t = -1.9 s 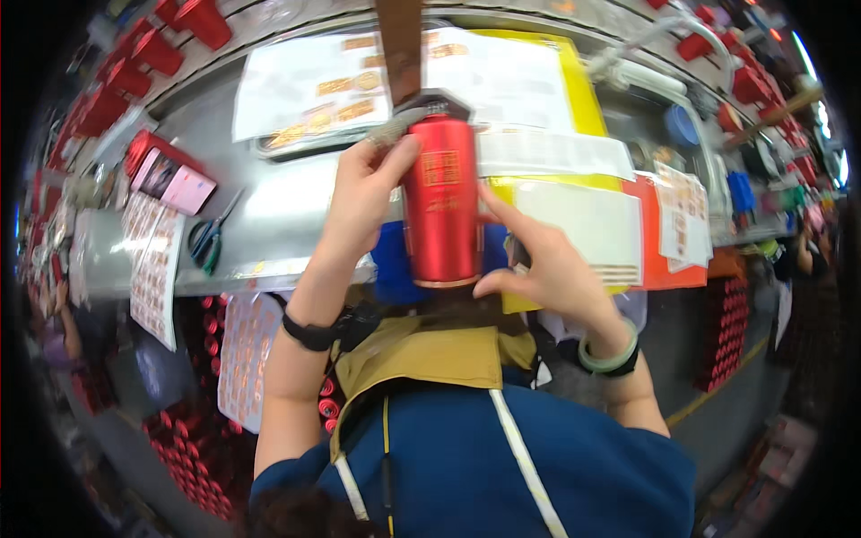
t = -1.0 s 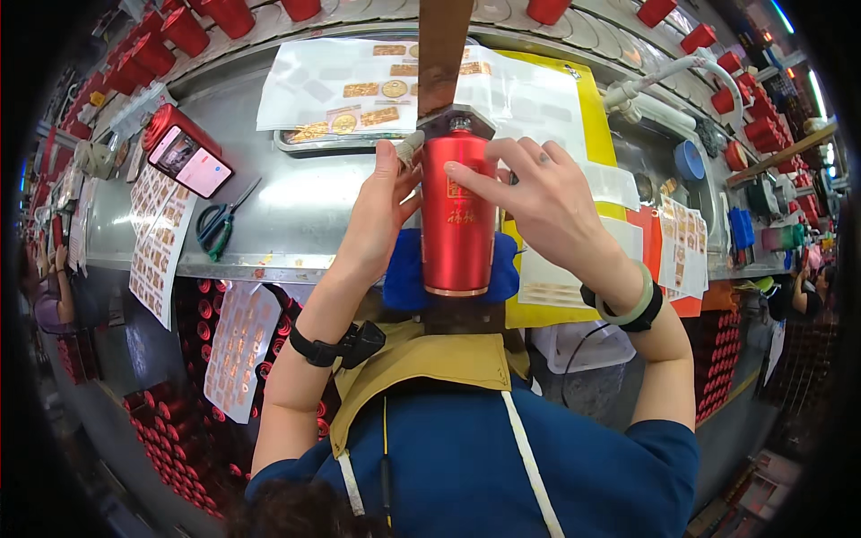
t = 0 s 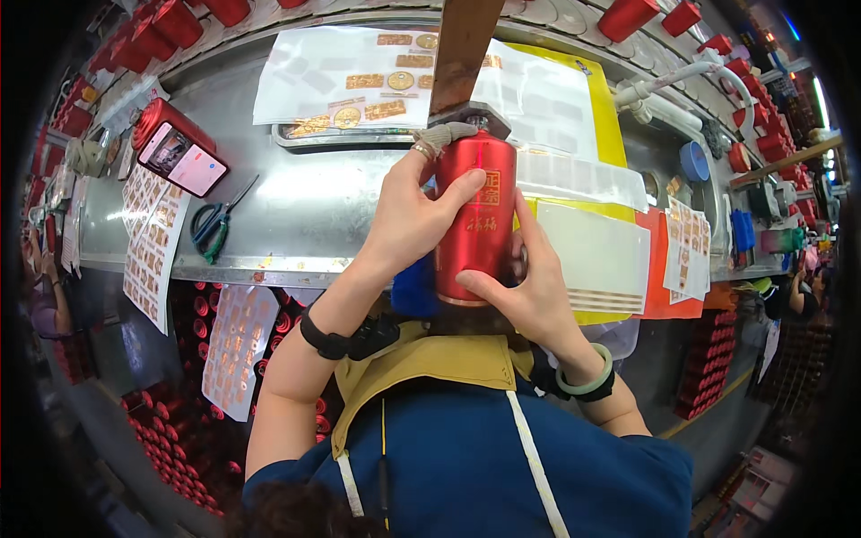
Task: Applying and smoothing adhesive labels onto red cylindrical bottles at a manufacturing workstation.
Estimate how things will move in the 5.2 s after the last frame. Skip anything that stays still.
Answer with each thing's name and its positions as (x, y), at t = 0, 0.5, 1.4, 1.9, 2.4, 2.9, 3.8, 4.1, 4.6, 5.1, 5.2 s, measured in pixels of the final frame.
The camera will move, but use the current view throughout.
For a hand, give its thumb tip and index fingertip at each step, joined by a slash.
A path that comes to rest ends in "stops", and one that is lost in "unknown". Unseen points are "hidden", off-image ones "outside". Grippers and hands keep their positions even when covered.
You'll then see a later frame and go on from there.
left hand: (481, 179)/(468, 137) (467, 165)/(462, 138) (474, 150)/(463, 133) (481, 169)/(463, 137) (468, 157)/(457, 137) (477, 167)/(464, 136) (403, 174)/(475, 159) (407, 174)/(477, 156) (392, 151)/(469, 145) (475, 156)/(462, 136) (470, 152)/(458, 134)
right hand: (459, 284)/(517, 197) (453, 281)/(514, 197) (454, 281)/(514, 201) (453, 280)/(514, 201) (456, 278)/(513, 206) (456, 275)/(512, 203) (472, 175)/(517, 153) (468, 163)/(518, 144) (520, 132)/(513, 141) (550, 156)/(512, 148) (549, 160)/(511, 150)

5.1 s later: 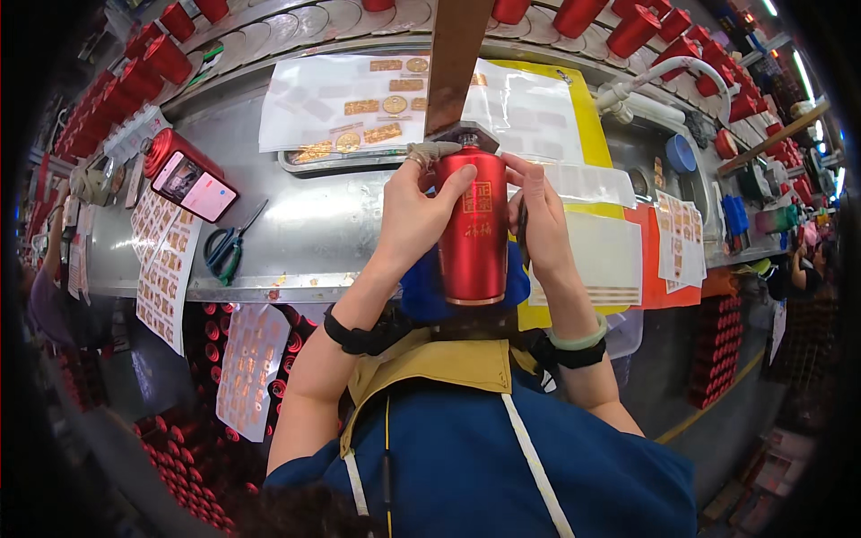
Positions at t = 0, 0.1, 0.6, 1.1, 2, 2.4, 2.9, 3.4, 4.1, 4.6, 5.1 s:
red bottle with gold label: (472, 223) (473, 225) (472, 226) (469, 223) (468, 224) (483, 248) (673, 23) (741, 50) (195, 412) (235, 456) (283, 452)
left hand: (469, 171)/(455, 153) (464, 166)/(452, 151) (466, 167)/(450, 155) (473, 179)/(455, 152) (442, 160)/(448, 158) (386, 165)/(449, 147) unknown
right hand: (537, 165)/(502, 160) (535, 168)/(501, 162) (540, 184)/(505, 167) (527, 200)/(501, 179) (523, 218)/(516, 181) (469, 314)/(530, 216) (526, 150)/(734, 52) (521, 156)/(765, 39) (360, 315)/(317, 280) (395, 270)/(363, 240) (402, 262)/(367, 238)

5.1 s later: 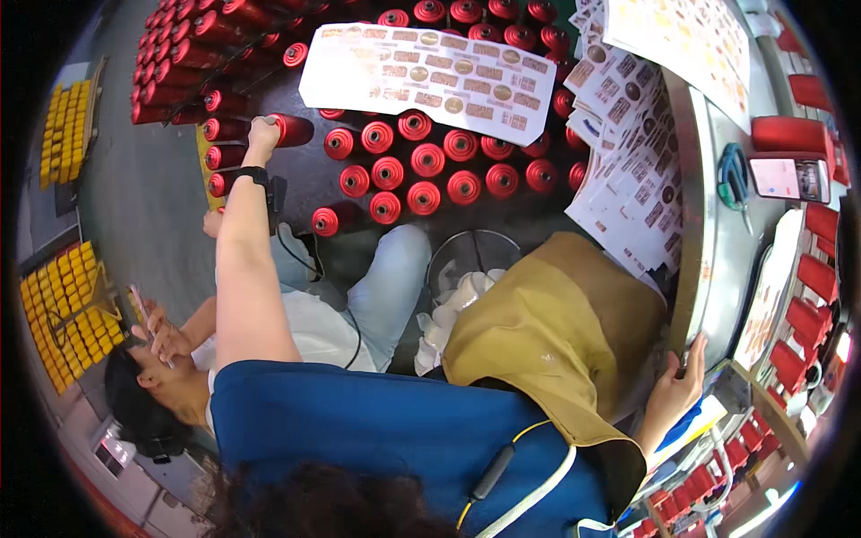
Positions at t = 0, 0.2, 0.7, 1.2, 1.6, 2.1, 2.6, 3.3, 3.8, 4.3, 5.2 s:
red bottle with gold label: (287, 130) (309, 129) (304, 117) hidden hidden hidden hidden hidden hidden hidden hidden
plain red bottle: hidden hidden hidden (817, 232) (817, 232) (810, 274) (775, 356) (682, 408) (711, 408) (712, 417) (711, 428)
left hand: (273, 122)/(271, 120) (293, 125)/(291, 120) (297, 114)/(290, 111) (707, 115)/(746, 75) (815, 291)/(838, 261) (812, 301)/(830, 271) (812, 394)/(820, 355) (704, 435)/(726, 374) (715, 422)/(736, 364) (716, 427)/(735, 368) (716, 425)/(734, 374)
right hand: (677, 356)/(702, 332) (680, 360)/(705, 335) (679, 362)/(704, 336) (657, 355)/(687, 335) (673, 426)/(696, 416) (662, 436)/(678, 431) (673, 440)/(697, 436) unknown

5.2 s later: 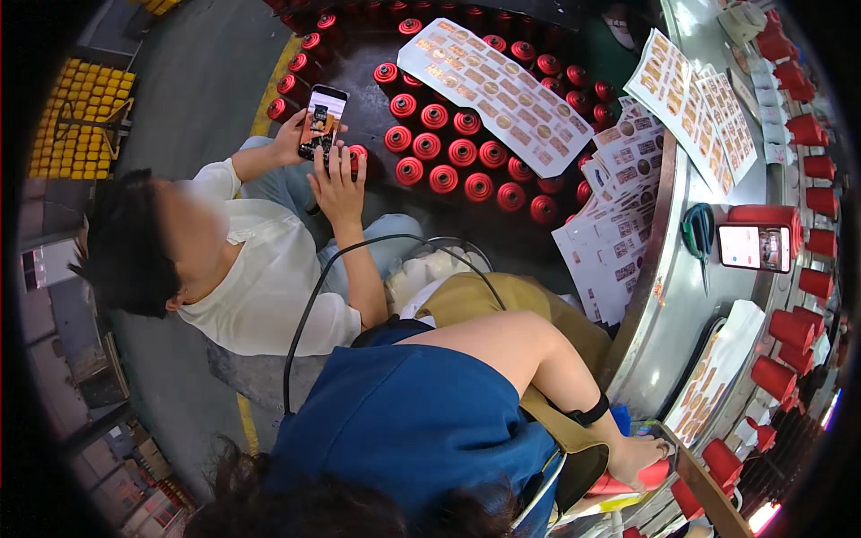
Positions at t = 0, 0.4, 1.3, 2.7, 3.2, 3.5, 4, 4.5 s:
plain red bottle: (630, 476) (631, 474) (628, 471) (626, 467) (626, 469) (626, 470) (626, 472) (603, 463)
left hand: (629, 491)/(658, 449) (631, 493)/(662, 451) (633, 493)/(661, 451) (635, 492)/(660, 452) (632, 494)/(657, 455) (632, 492)/(651, 457) (629, 490)/(653, 451) (662, 451)/(709, 419)
right hand: (407, 294)/(477, 282) (379, 248)/(432, 228) (346, 185)/(375, 159) (258, 265)/(237, 231) (269, 266)/(250, 245) (268, 262)/(250, 239) (297, 302)/(278, 266) (567, 452)/(608, 481)

